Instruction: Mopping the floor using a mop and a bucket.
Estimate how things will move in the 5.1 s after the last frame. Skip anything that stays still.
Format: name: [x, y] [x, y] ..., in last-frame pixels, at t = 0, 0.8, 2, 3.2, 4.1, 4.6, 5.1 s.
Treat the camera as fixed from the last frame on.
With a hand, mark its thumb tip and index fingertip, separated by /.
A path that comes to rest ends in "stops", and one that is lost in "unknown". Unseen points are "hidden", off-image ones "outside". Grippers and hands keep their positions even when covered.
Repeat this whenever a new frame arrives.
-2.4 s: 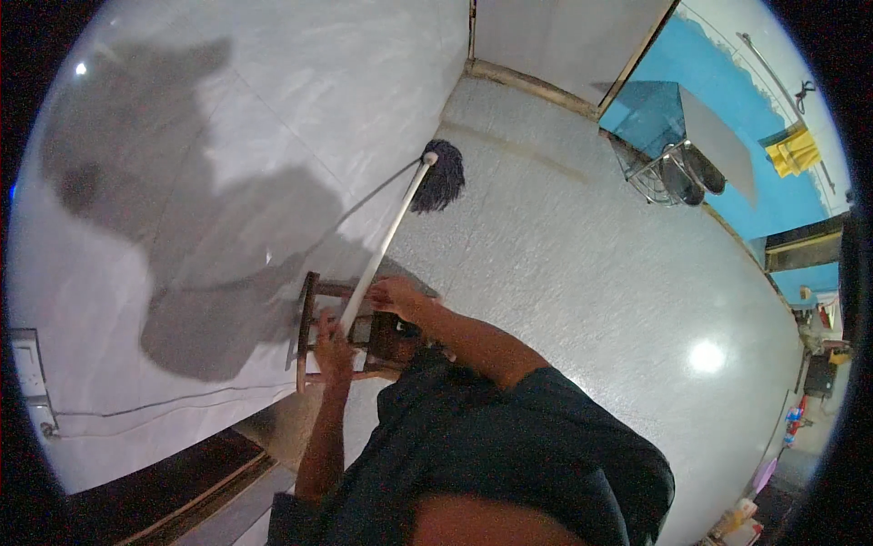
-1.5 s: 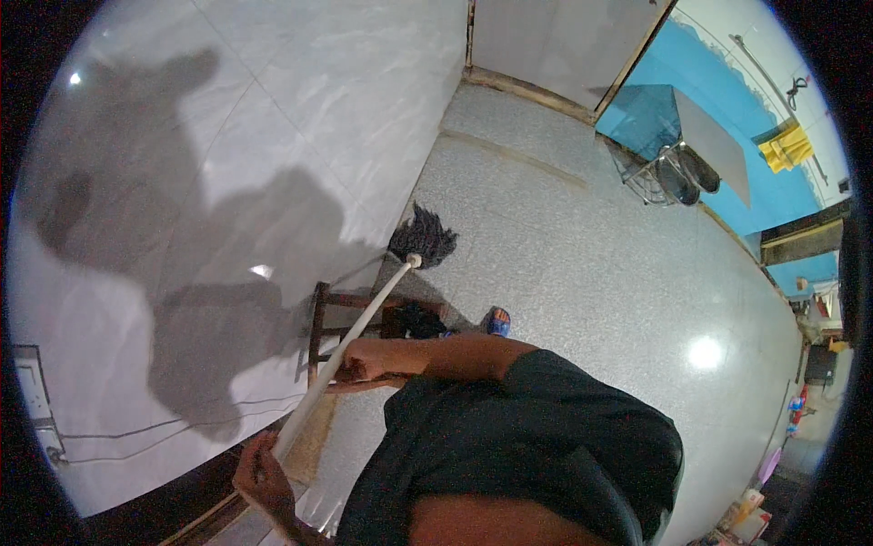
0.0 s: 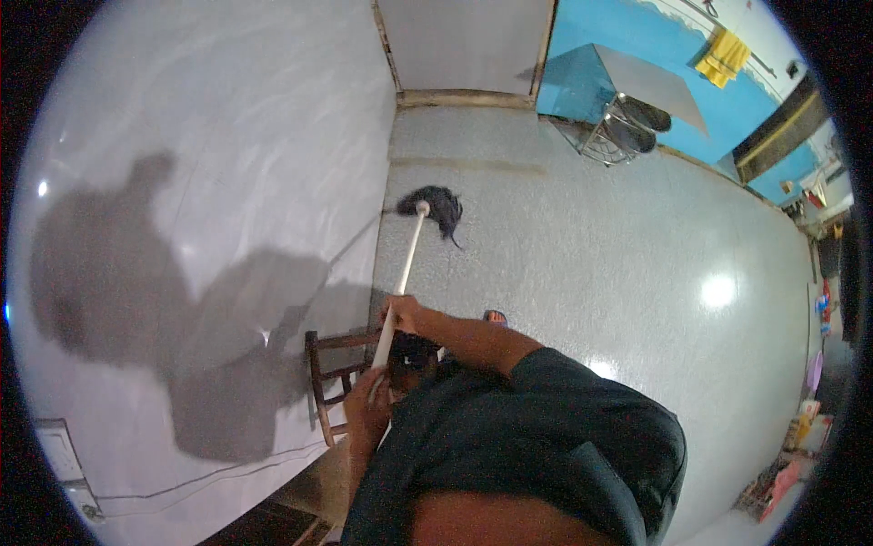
black string mop with white handle: [409, 257] [466, 250] [427, 276] [533, 327] [462, 294] [600, 285] [584, 276]
left hand: [380, 383]/[382, 371] [445, 351]/[454, 343] [345, 398]/[357, 383] [421, 382]/[431, 382] outside outside [578, 284]/[578, 261]
right hand: [381, 299]/[380, 306] [449, 257]/[448, 264] [396, 302]/[395, 307] [494, 341]/[493, 338] [484, 307]/[479, 313] [607, 302]/[603, 305] [559, 271]/[558, 273]

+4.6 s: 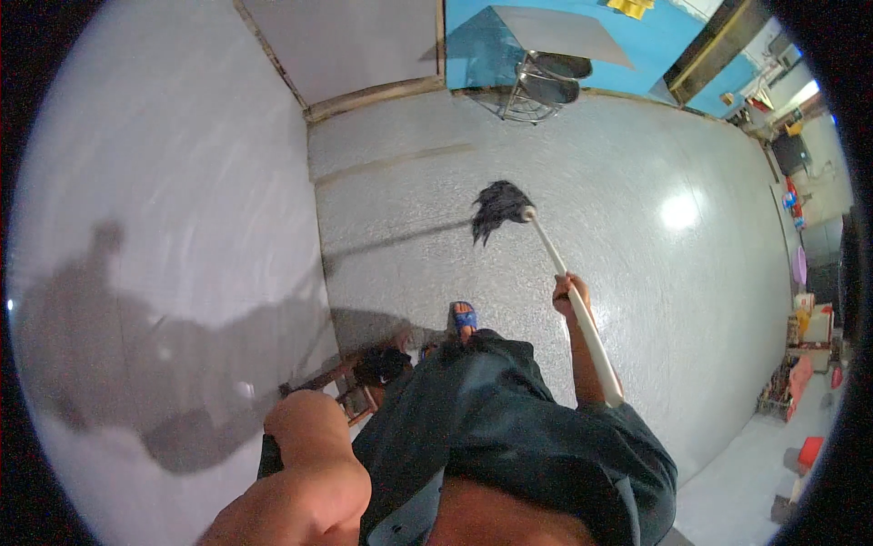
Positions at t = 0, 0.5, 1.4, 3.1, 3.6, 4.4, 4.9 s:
black string mop with white handle: [555, 257] [537, 249] [379, 199] [428, 108] [391, 21] [326, 94] [284, 105]
left hand: outside [509, 310]/[505, 280] [382, 241]/[388, 239] [365, 146]/[377, 147] [298, 49]/[302, 52] [196, 100]/[201, 114] [259, 77]/[266, 69]
right hand: [566, 272]/[563, 277] [509, 251]/[509, 253] [363, 202]/[365, 207] outside [470, 181]/[460, 194] [321, 135]/[317, 142] [286, 146]/[287, 149]

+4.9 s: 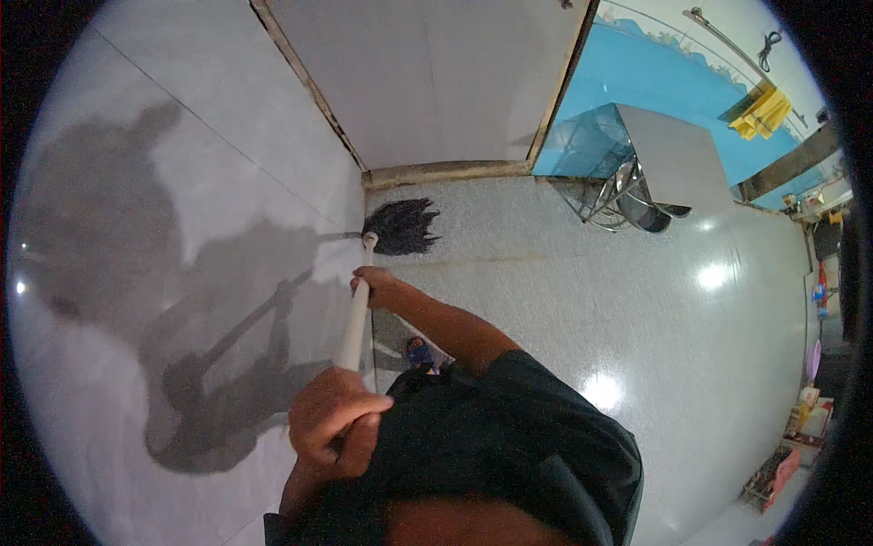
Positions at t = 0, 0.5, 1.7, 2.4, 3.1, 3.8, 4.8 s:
black string mop with white handle: [364, 277] [460, 246] [393, 249] [574, 320] [620, 303] [625, 261] [611, 251]
left hand: [373, 408]/[382, 398] [433, 390]/[453, 390] [373, 415]/[392, 412] [461, 383]/[474, 398] [575, 339]/[588, 345] [540, 252]/[565, 242] [517, 255]/[512, 253]
right hand: [352, 271]/[353, 276] [447, 246]/[448, 249] [385, 252]/[386, 255] [544, 305]/[537, 308] [586, 296]/[574, 290] [529, 364]/[526, 359] [510, 381]/[508, 378]

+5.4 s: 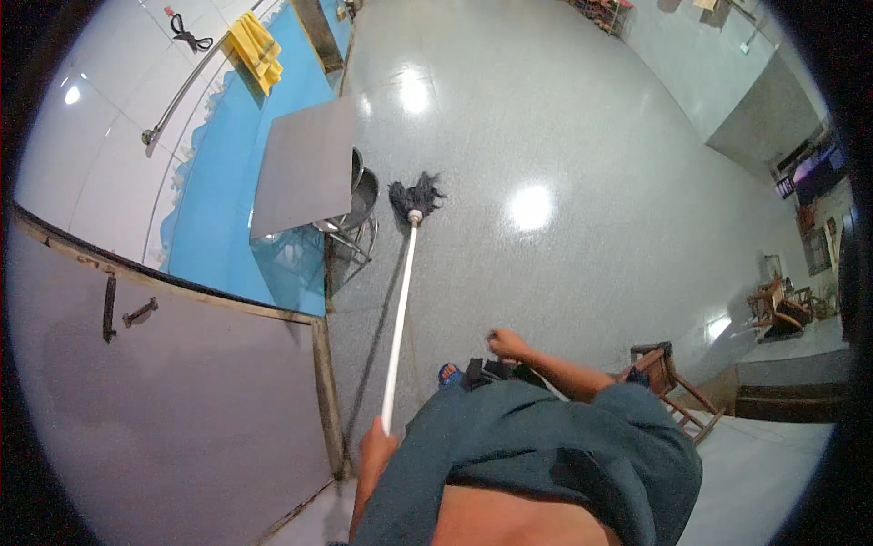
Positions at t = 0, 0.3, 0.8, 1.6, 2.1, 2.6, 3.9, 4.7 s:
black string mop with white handle: [404, 289] [411, 324] [447, 248] [469, 318] [461, 247] [476, 268] [513, 282] [526, 235]
left hand: [393, 430]/[383, 417] [340, 446]/[330, 432] [460, 319]/[460, 310] [547, 448]/[554, 441] [505, 302]/[500, 301] [521, 341]/[524, 334] [543, 383]/[554, 375] [549, 315]/[546, 311]
right hand: [491, 344]/[489, 339] [354, 429]/[321, 413] [433, 322]/[426, 313] [463, 384]/[453, 377] [462, 298]/[459, 291] [466, 333]/[462, 322] [484, 343]/[478, 335] [502, 294]/[508, 290]

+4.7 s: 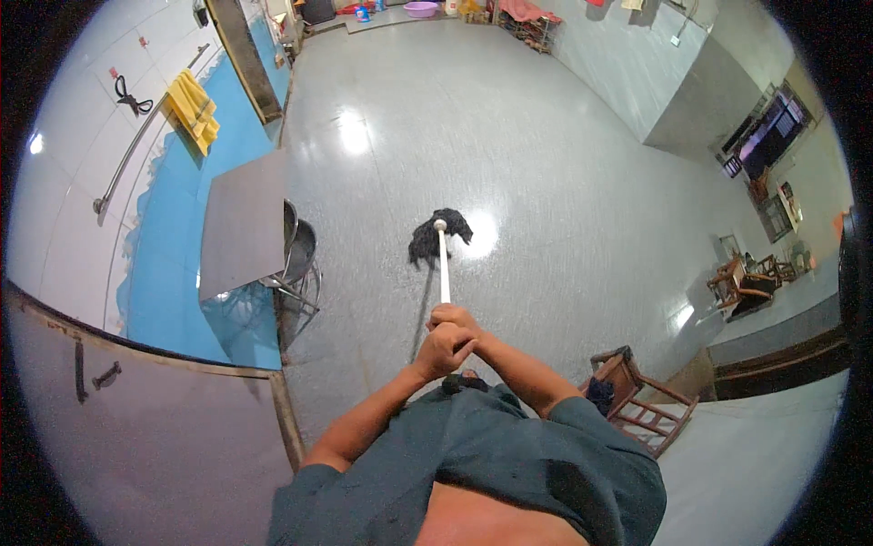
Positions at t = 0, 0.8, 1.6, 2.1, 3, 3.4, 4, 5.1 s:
black string mop with white handle: [443, 270] [514, 301] [486, 226] [522, 275] [509, 240] [516, 264] [472, 200] [449, 166]
left hand: [475, 346]/[471, 341] [576, 416]/[588, 404] [526, 313]/[536, 308] [584, 391]/[592, 389] [561, 356]/[582, 347] [576, 404]/[585, 402] [508, 273]/[514, 268] [470, 209]/[476, 204]
right hand: [431, 330]/[436, 325] [498, 358]/[510, 359] [486, 279]/[493, 281] [522, 353]/[524, 352] [520, 305]/[525, 304] [534, 335]/[535, 326] [470, 243]/[477, 246] [439, 206]/[446, 206]

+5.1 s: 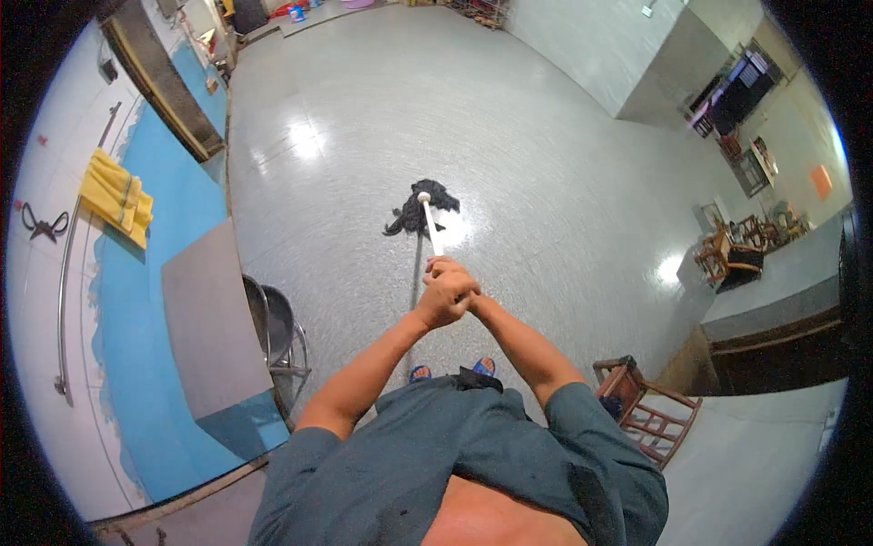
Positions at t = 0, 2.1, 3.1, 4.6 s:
black string mop with white handle: [434, 238] [515, 310] [547, 311] [557, 263]
left hand: [473, 301]/[479, 293] [571, 458]/[577, 455] [637, 444]/[638, 436] [603, 388]/[598, 380]
right hand: [428, 284]/[436, 282] [519, 384]/[517, 391] [559, 384]/[565, 384] [566, 328]/[567, 327]

